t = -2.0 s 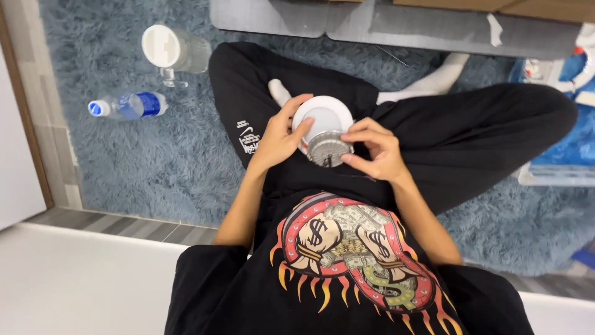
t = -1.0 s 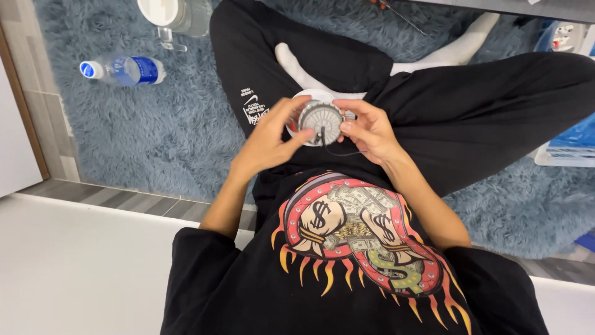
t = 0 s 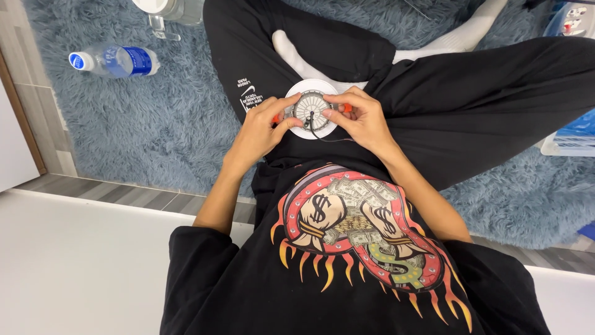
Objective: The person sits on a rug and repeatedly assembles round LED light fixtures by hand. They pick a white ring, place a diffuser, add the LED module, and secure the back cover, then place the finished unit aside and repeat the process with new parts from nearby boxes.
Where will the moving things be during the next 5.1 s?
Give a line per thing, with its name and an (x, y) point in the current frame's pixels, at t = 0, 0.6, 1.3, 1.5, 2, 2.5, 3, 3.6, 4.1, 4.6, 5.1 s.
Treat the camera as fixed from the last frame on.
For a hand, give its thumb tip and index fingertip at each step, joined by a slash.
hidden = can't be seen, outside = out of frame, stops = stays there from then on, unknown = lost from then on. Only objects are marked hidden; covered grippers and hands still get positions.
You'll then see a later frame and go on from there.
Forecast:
white light ring with diffuser: (312, 109) (312, 109) (315, 109) (322, 109) (383, 117) (397, 117) (443, 138) (490, 128) outside outside hidden
grey finned LED module with orange clips: (312, 111) (312, 110) (317, 111) (318, 114) (362, 117) (375, 117) (421, 139) (467, 130) outside hidden hidden
left hand: (302, 122)/(301, 96) (304, 122)/(300, 98) (319, 130)/(327, 98) (324, 135)/(327, 96) (378, 149)/(375, 91) (384, 159)/(390, 95) (438, 167)/(435, 113) (484, 174)/(487, 105) (434, 133)/(447, 100) (398, 125)/(402, 109) (449, 21)/(460, 3)
right hand: (325, 112)/(325, 94) (324, 113)/(325, 96) (325, 113)/(333, 89) (343, 102)/(347, 82) (362, 165)/(397, 65) (371, 167)/(413, 63) (443, 167)/(466, 67) (486, 171)/(498, 58) outside outside outside

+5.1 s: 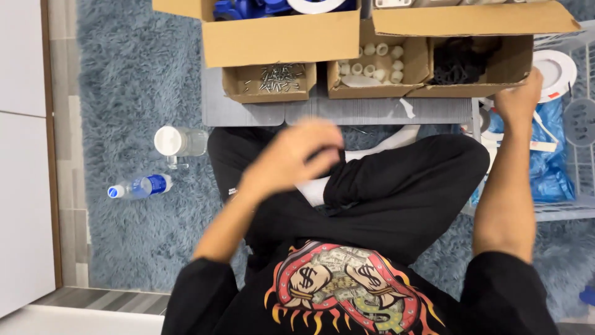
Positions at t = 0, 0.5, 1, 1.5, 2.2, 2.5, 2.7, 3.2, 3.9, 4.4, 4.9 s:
white light ring: (316, 3) (318, 19) (320, 34) (322, 48) (319, 38) stops
frosted round diffuser disc: (361, 81) (361, 81) (361, 81) (370, 78) (385, 72) (347, 80) (338, 68) (322, 43) stops
right hand: (497, 81)/(513, 79) (487, 131)/(501, 123) (366, 86)/(374, 89) (345, 80)/(358, 101) (399, 77)/(401, 72) (363, 92)/(369, 80) (366, 86)/(370, 67) (374, 87)/(373, 74) (370, 93)/(366, 84) (356, 98)/(352, 91) (358, 68)/(353, 55)

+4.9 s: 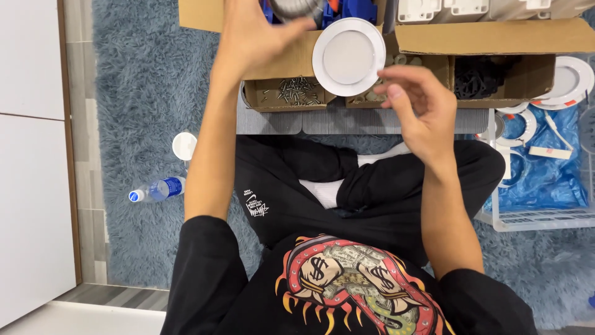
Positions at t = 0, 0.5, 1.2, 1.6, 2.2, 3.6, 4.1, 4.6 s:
white light ring: (349, 57) (349, 57) (349, 54) (350, 55) (349, 55) (368, 139) (368, 174) (368, 174)
grey finned LED module with orange clips: hidden (349, 73) (353, 47) (351, 52) (350, 55) (353, 139) (352, 173) (354, 177)
right hand: (390, 86)/(384, 73) (369, 77)/(375, 53) (374, 52)/(378, 35) (371, 56)/(375, 38) (367, 61)/(372, 44) (372, 179)/(394, 101) (348, 218)/(370, 134) (365, 212)/(370, 139)

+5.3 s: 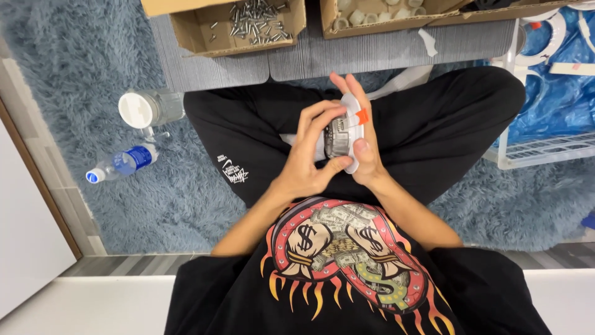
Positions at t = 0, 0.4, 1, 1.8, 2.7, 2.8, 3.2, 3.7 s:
white light ring: (353, 133) (365, 136) (410, 131) hidden hidden hidden hidden hidden
grey finned LED module with orange clips: (337, 136) (352, 141) (397, 132) hidden hidden hidden hidden hidden
left hand: (353, 159)/(344, 107) (363, 159)/(353, 111) (412, 163)/(397, 98) (359, 170)/(358, 149) (334, 120)/(328, 98) (341, 113)/(334, 89) (358, 86)/(342, 74) (340, 86)/(324, 84)
right hand: (358, 144)/(350, 78) (384, 156)/(369, 86) (446, 134)/(407, 77) unknown

